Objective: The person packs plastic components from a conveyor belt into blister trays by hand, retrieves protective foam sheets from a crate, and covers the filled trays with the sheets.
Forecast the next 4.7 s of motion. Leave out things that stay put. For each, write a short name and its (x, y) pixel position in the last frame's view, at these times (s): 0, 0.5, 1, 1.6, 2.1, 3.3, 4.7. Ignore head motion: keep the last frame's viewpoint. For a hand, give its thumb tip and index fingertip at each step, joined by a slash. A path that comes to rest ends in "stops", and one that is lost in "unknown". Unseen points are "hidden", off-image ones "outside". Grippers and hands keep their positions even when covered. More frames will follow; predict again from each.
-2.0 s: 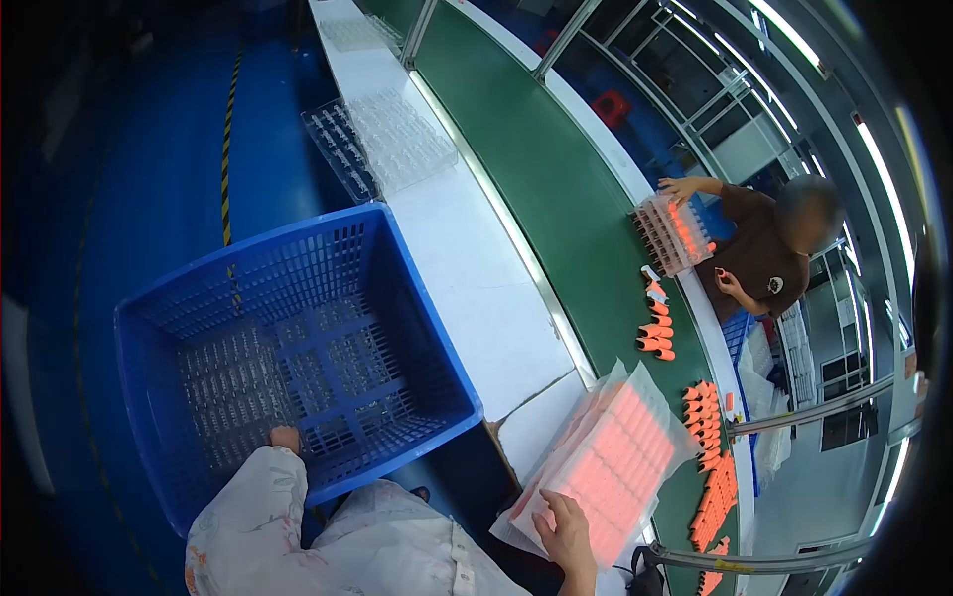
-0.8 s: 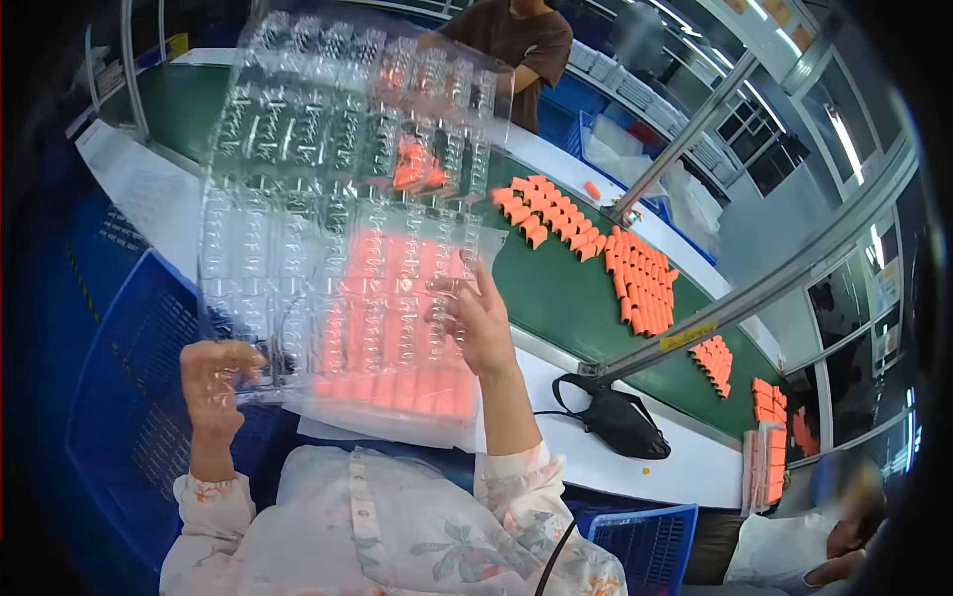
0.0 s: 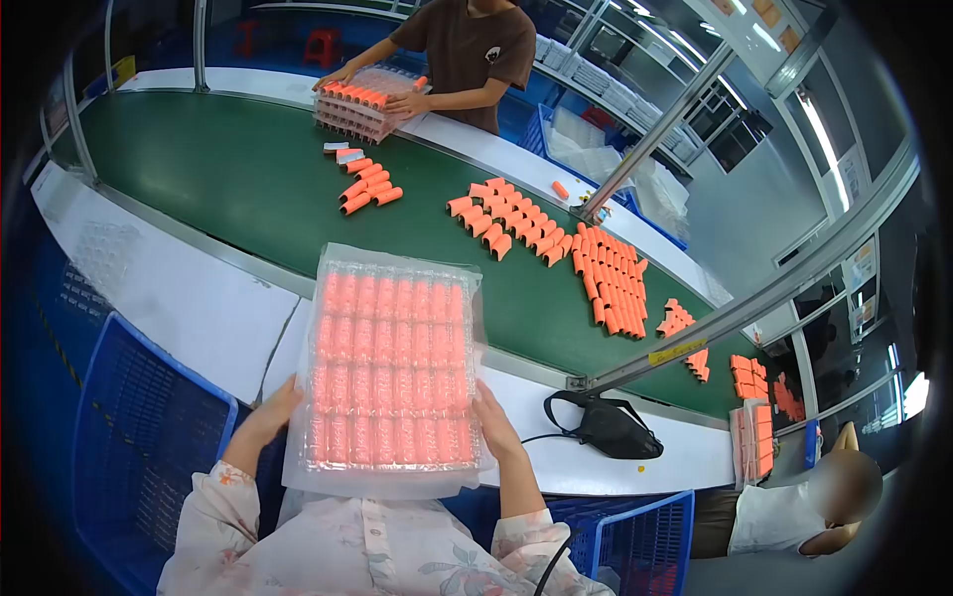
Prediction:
clear plastic blister tray: (395, 365) (555, 397) stops
orange plastic shell with white label: (354, 203) (354, 203) (360, 204) (403, 217) (406, 213) (442, 228) (442, 228)
bunch of orange plastic shells: (371, 182) (371, 182) (371, 182) (381, 178) (381, 190) (378, 216) (565, 312)
left hand: (302, 389)/(308, 376) (378, 363)/(383, 335) (356, 216)/(358, 189) (387, 190)/(390, 169) (371, 176)/(367, 158) (370, 224)/(381, 199) (544, 310)/(557, 283)
right hand: (469, 399)/(472, 379) (546, 406)/(578, 382) (373, 215)/(380, 202) (402, 209)/(422, 199) (394, 216)/(418, 189) (380, 233)/(394, 204) (574, 330)/(581, 293)

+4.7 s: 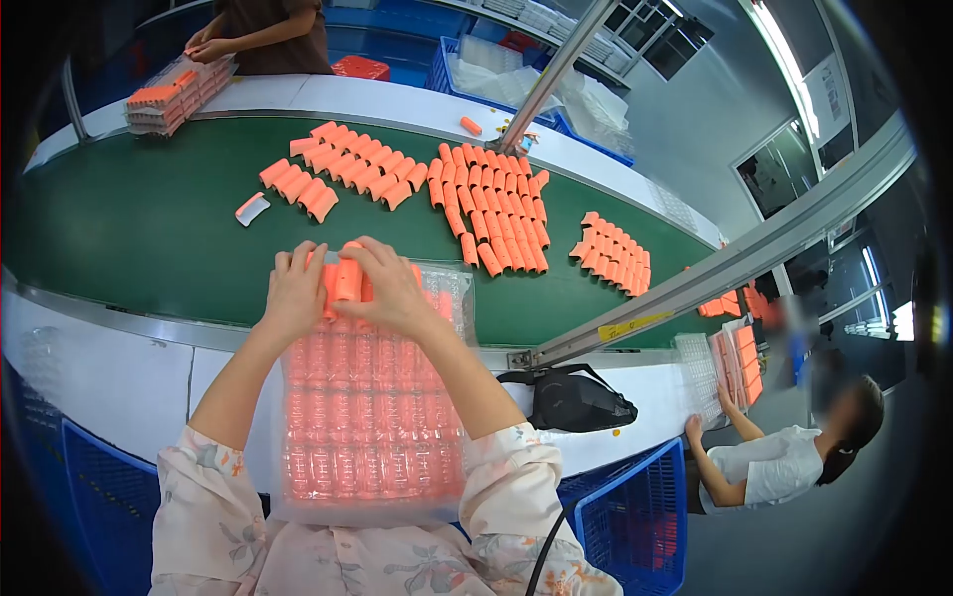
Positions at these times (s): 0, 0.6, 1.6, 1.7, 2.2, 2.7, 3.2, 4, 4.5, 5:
orange plastic shell with white label: (252, 209) (252, 209) (252, 209) (252, 209) (293, 211) (336, 200) (360, 256) stops
bunch of orange plastic shells: (347, 283) (383, 296) (406, 271) stops
bunch of orange plastic shells: (298, 188) (298, 188) (298, 188) (298, 188) (298, 188) (300, 188) (305, 195) (469, 308) (506, 350) (535, 350)
left hand: (314, 288)/(323, 248) (367, 295)/(365, 257) (317, 310)/(305, 283) (269, 235)/(254, 206) (298, 233)/(293, 211) (284, 185)/(277, 160) (292, 217)/(309, 176) (456, 342)/(467, 272) (480, 384)/(495, 320) (502, 383)/(523, 336)
right hand: (340, 312)/(341, 256) (390, 315)/(401, 268) (441, 256)/(450, 231) (410, 216)/(420, 191) (277, 211)/(300, 211) (341, 205)/(356, 194) (300, 218)/(314, 177) (476, 344)/(476, 274) (541, 353)/(550, 314) (569, 355)/(573, 310)

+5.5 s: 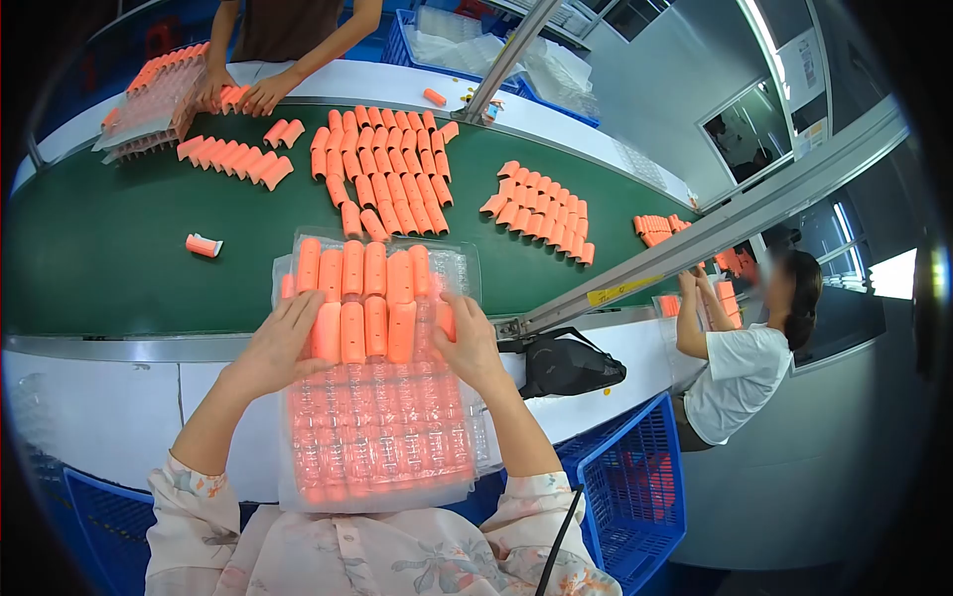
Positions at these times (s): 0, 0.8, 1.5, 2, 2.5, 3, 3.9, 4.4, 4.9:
orange plastic shell with white label: (204, 246) (204, 246) (204, 246) (221, 232) (272, 219) stops
bunch of orange plastic shells: (365, 331) (387, 320) (407, 323) (472, 330) (472, 330) (472, 330) (472, 330) (472, 330) (485, 317)
bunch of orange plastic shells: (246, 161) (246, 161) (246, 161) (246, 161) (246, 161) (238, 163) (284, 145) (483, 383) (514, 379)
left hand: (327, 369)/(321, 295) (342, 313)/(344, 283) (346, 304)/(347, 279) (231, 247)/(213, 214) (235, 199)/(239, 163) (212, 184)/(225, 138) (283, 178)/(283, 113) (497, 430)/(487, 356) (526, 385)/(524, 331)
right hand: (440, 324)/(448, 293) (369, 349)/(368, 314) (354, 342)/(348, 311) (312, 252)/(306, 226) (259, 203)/(275, 183) (236, 189)/(251, 139) (293, 187)/(302, 117) (509, 421)/(509, 355) (515, 323)/(521, 299)

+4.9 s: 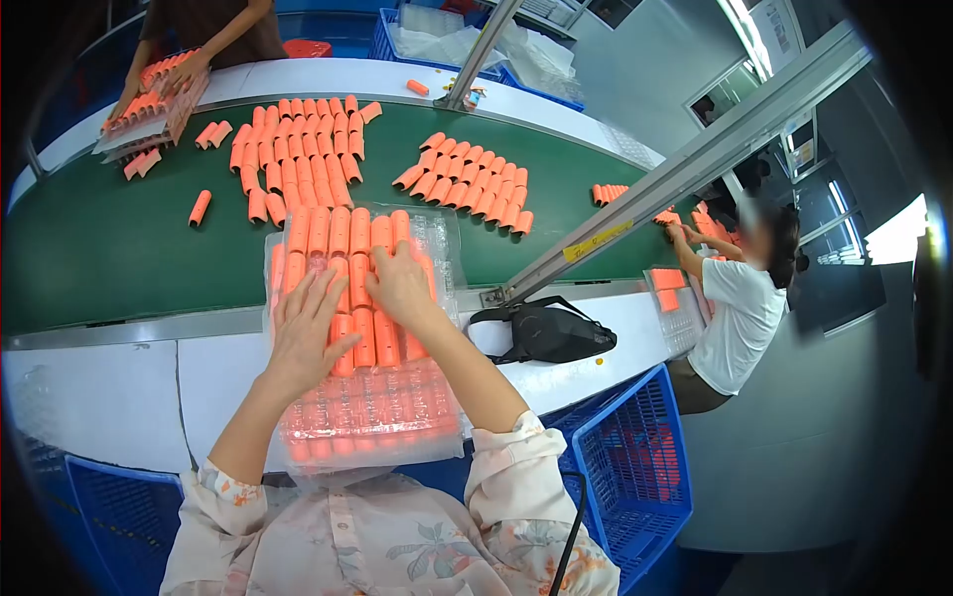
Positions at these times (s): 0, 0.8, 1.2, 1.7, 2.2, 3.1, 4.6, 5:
orange plastic shell with white label: (200, 207) (200, 207) (214, 205) (242, 208) hidden hidden hidden hidden
bunch of orange plastic shells: (357, 279) (470, 262) stops
bunch of orange plastic shells: (362, 337) (481, 311) stops
bunch of orange plastic shells: (299, 201) (299, 201) (299, 201) (278, 208) (278, 209) (405, 219) (498, 349) (499, 353)
left hand: (354, 339)/(340, 279) (340, 316)/(336, 277) (214, 219)/(208, 190) (251, 239)/(252, 187) (265, 229)/(261, 187) (394, 244)/(392, 189) (502, 452)/(515, 440) (491, 455)/(490, 448)
right hand: (371, 279)/(379, 255) (404, 243)/(413, 221) (327, 186)/(325, 170) (297, 227)/(290, 180) (286, 222)/(279, 183) (431, 245)/(413, 189) (525, 328)/(527, 300) (542, 337)/(547, 312)

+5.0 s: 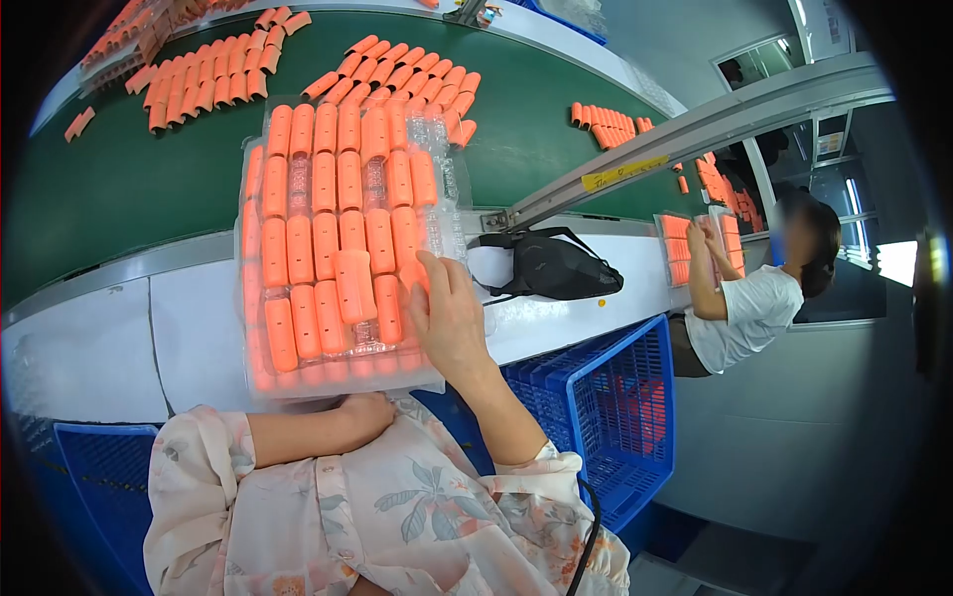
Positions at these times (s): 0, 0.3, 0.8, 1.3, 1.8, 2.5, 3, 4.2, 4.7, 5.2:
clear plastic blister tray: (350, 223) (350, 223) (350, 223) (350, 223) (356, 221) (360, 228) (437, 220) stops
stack of filled trays with foam sheets: (343, 253) (343, 253) (343, 253) (343, 253) (348, 246) (366, 257) (426, 242) stops
blue plastic crate: (104, 484) (104, 484) (104, 484) (104, 484) (104, 484) (104, 484) (123, 526) (121, 482) (133, 493) (148, 505)
black pouch with cable: (563, 268) (563, 268) (563, 268) (563, 268) (563, 268) (563, 268) (563, 268) (563, 268) (563, 268) (605, 247)
bunch of orange plastic shells: (340, 310) (337, 314) (343, 319) (363, 310) (465, 303) stops
left hand: (380, 420)/(385, 409) (382, 412)/(379, 408) (392, 437)/(392, 419) (371, 355)/(368, 299) (263, 266)/(238, 233) (268, 337)/(254, 296) (189, 489)/(172, 467) (161, 472)/(157, 470) (90, 425)/(84, 421) (76, 497)/(72, 494)
right hand: (415, 290)/(423, 254) (402, 305)/(411, 270) (421, 359)/(421, 315) (429, 312)/(469, 282) (463, 241)/(484, 222) (462, 261)/(496, 217) (130, 385)/(118, 365) (257, 447)/(255, 437) (599, 297)/(596, 312) (603, 241)/(622, 255)

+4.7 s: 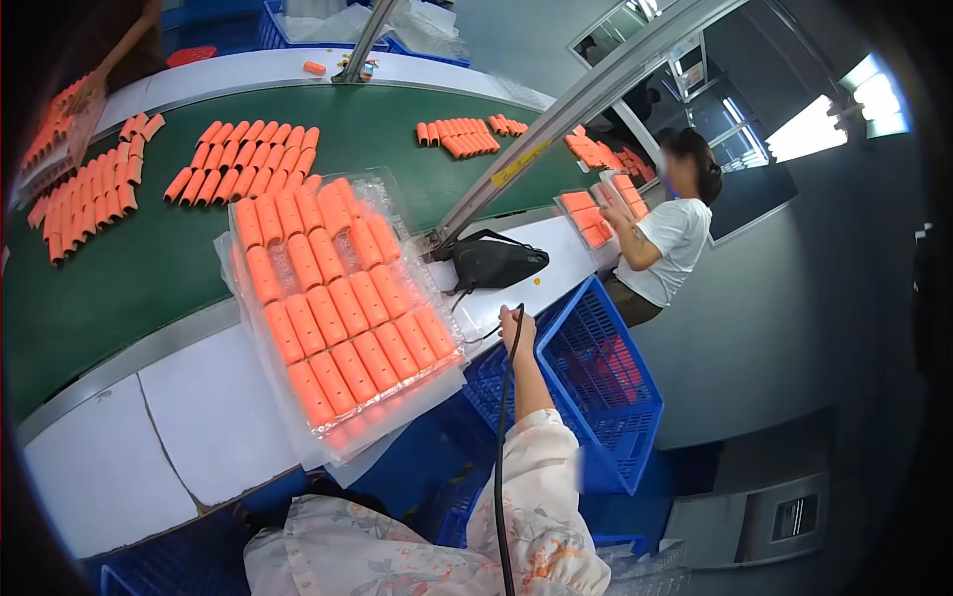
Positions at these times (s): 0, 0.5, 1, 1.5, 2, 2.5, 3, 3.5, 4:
clear plastic blister tray: hidden hidden (75, 469) (112, 422) stops
black pouch with cable: (496, 262) (496, 259) (528, 287) (525, 413) (143, 415) (150, 415) (163, 400) stops
bunch of orange plastic shells: hidden hidden (85, 224) (85, 224) (85, 224) (85, 224) (85, 224) (81, 228) (59, 269)
right hand: (500, 308)/(502, 322) (492, 255)/(514, 261) (560, 265)/(561, 256) (668, 391)/(667, 367) (145, 394)/(139, 392) (143, 409)/(144, 406) (84, 298)/(86, 262) (84, 245)/(79, 205) (60, 280)/(51, 240)

